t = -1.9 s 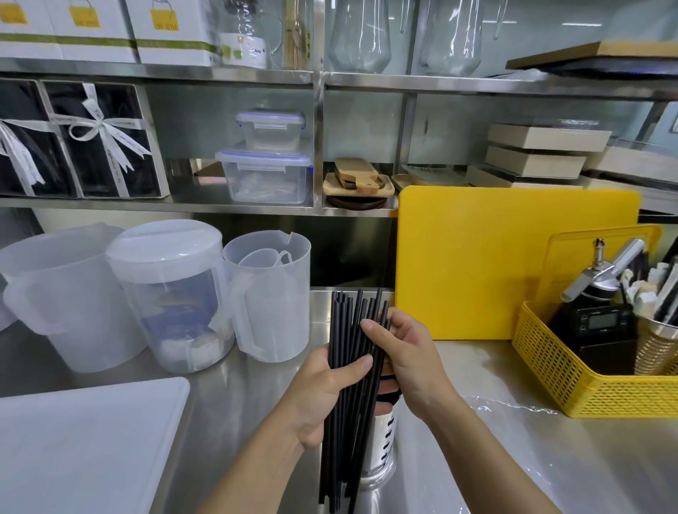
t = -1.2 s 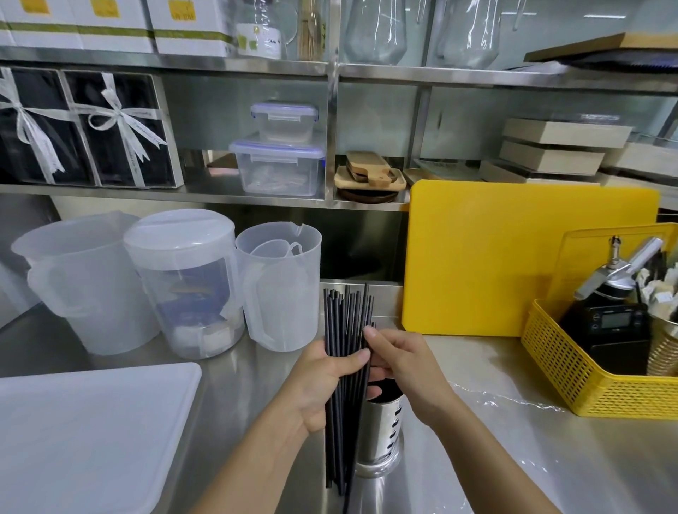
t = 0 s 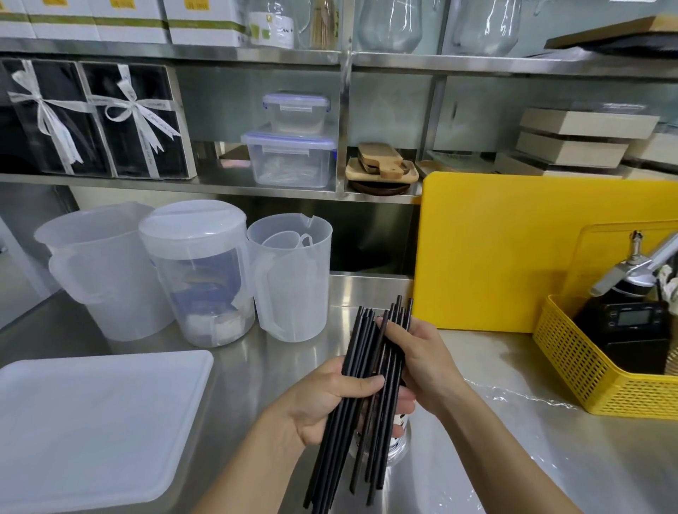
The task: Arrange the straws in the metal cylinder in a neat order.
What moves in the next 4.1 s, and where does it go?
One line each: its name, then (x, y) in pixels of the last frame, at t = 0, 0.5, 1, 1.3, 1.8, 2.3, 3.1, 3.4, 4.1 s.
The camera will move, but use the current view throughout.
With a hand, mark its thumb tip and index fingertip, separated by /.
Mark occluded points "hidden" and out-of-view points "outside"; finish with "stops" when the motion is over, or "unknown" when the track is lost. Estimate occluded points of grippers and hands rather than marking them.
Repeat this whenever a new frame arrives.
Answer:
bundle of black straws: (358, 403) (362, 398) (335, 398) (343, 382) (293, 316) (339, 316) (359, 378) (358, 380) (353, 392)
left hand: (391, 387)/(406, 382) (372, 354)/(384, 347) (361, 348)/(362, 367) (350, 332)/(361, 333) (275, 272)/(279, 278) (364, 288)/(355, 299) (383, 342)/(394, 337) (385, 351)/(395, 341) (384, 369)/(389, 362)
right hand: (375, 315)/(367, 330) (394, 312)/(385, 321) (427, 270)/(421, 302) (331, 337)/(335, 360) (352, 339)/(340, 314) (344, 348)/(325, 342) (364, 304)/(362, 310) (366, 313)/(359, 317) (363, 325)/(364, 327)

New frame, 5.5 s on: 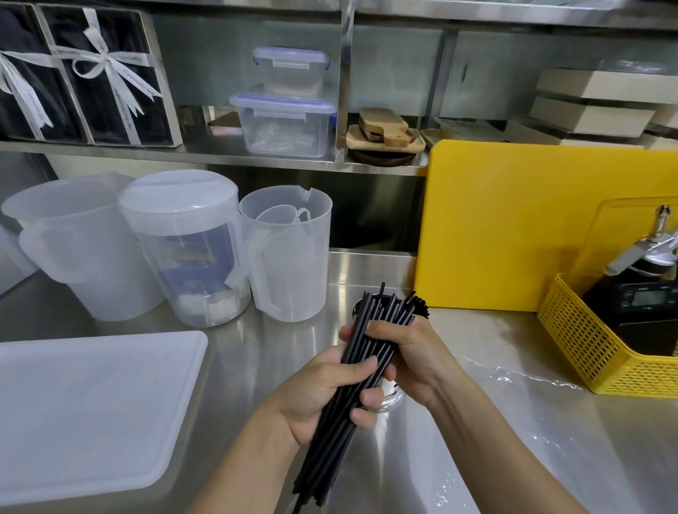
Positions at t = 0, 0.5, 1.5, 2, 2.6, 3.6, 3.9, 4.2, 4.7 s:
bundle of black straws: (350, 394) (334, 393) (336, 392) (335, 392) (334, 393) (281, 387) (304, 343) (297, 306) (325, 289)
left hand: (384, 366)/(392, 364) (366, 383)/(383, 363) (370, 390)/(386, 372) (366, 391)/(383, 372) (362, 391)/(380, 374) (313, 332)/(302, 346) (314, 278)/(316, 300) (300, 262)/(299, 267) (354, 266)/(348, 280)
right hand: (360, 330)/(353, 323) (376, 306)/(371, 315) (395, 270)/(394, 279) (368, 312)/(365, 312) (371, 301)/(370, 309) (443, 250)/(444, 256) (345, 332)/(342, 320) (371, 315)/(362, 306) (363, 307)/(338, 317)

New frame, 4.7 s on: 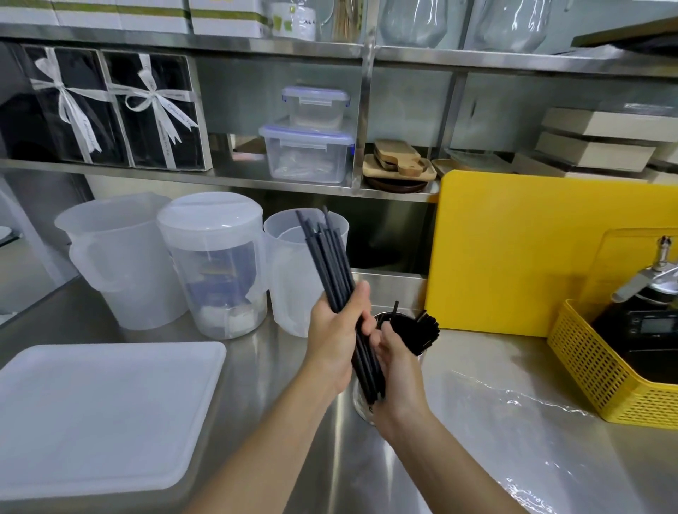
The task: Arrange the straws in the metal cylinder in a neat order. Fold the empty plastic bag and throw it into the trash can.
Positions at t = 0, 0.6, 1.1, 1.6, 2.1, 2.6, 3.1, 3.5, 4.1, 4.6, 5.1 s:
bundle of black straws: (344, 302) (387, 371) (384, 385) (387, 390) (378, 391) (399, 331) (429, 280) (393, 325) (387, 340) (400, 329) (400, 329)
left hand: (372, 281)/(366, 295) (398, 334)/(422, 337) (399, 346)/(421, 352) (393, 348)/(421, 349) (405, 371)/(400, 378) (429, 387)/(414, 377) (380, 298)/(374, 291) (393, 323)/(393, 298) (397, 330)/(403, 313) (404, 419)/(362, 379) (495, 484)/(447, 430)
right hand: (378, 321)/(354, 329) (381, 305)/(371, 314) (373, 328)/(370, 328) (372, 335)/(371, 336) (365, 345)/(368, 340) (375, 291)/(390, 306) (418, 246)/(427, 250) (384, 292)/(392, 278) (371, 304)/(378, 289) (508, 365)/(531, 332) (594, 504)/(634, 511)

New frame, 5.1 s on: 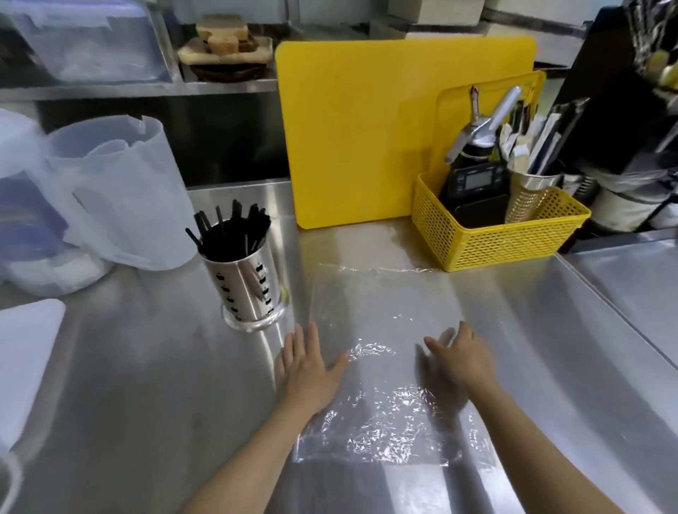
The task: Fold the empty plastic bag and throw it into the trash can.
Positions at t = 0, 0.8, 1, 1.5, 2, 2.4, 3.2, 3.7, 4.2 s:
clear plastic bag: (387, 366) (397, 366) (395, 371) (400, 391) (394, 374) (382, 386) (373, 341) (367, 353) (367, 410)
left hand: (344, 347)/(307, 317) (348, 342)/(331, 340) (332, 354)/(337, 358) (319, 359)/(336, 359) (335, 352)/(309, 313) (338, 341)/(322, 312) (330, 317)/(343, 325) (331, 346)/(325, 352) (296, 374)/(317, 371)
right hand: (425, 338)/(456, 333) (461, 352)/(459, 354) (463, 351)/(460, 354) (471, 355)/(470, 353) (459, 342)/(456, 315) (429, 332)/(419, 287) (406, 329)/(410, 322) (414, 355)/(412, 351) (429, 376)/(423, 382)

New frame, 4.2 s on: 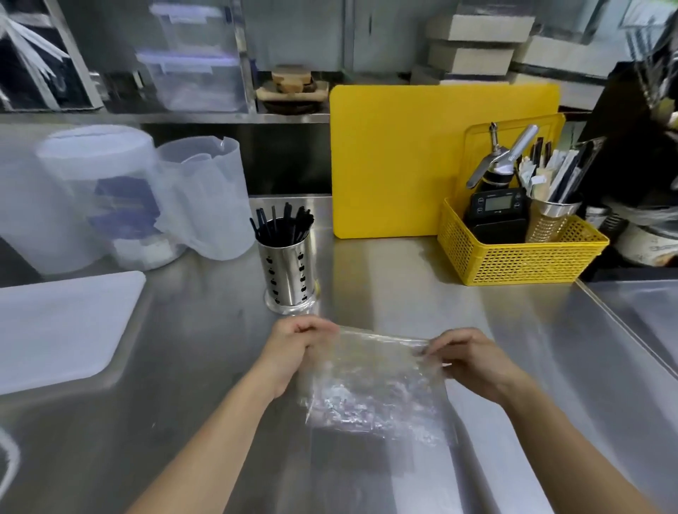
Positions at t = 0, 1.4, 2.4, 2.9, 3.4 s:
clear plastic bag: (376, 382) (450, 418) outside outside hidden
left hand: (320, 336)/(337, 332) (413, 415)/(405, 406) outside outside unknown
right hand: (433, 357)/(425, 355) (488, 436)/(498, 436) outside outside outside

